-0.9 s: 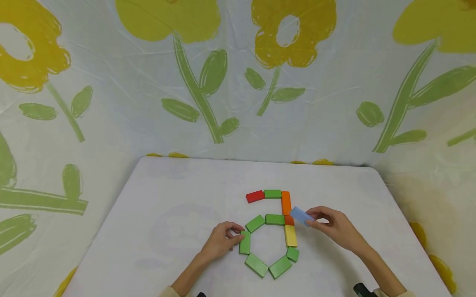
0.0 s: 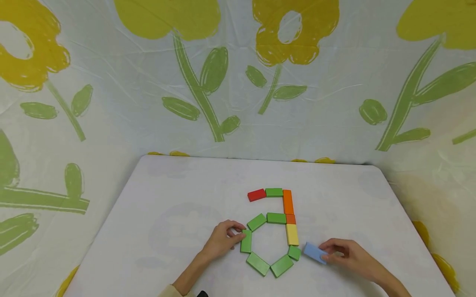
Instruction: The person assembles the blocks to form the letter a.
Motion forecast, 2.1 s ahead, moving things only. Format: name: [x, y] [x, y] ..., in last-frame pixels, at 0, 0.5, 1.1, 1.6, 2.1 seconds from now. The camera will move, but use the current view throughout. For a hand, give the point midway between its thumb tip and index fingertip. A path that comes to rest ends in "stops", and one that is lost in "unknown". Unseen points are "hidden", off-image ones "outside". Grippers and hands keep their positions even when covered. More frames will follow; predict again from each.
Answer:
right hand: [324, 255] [323, 261] [321, 262] stops

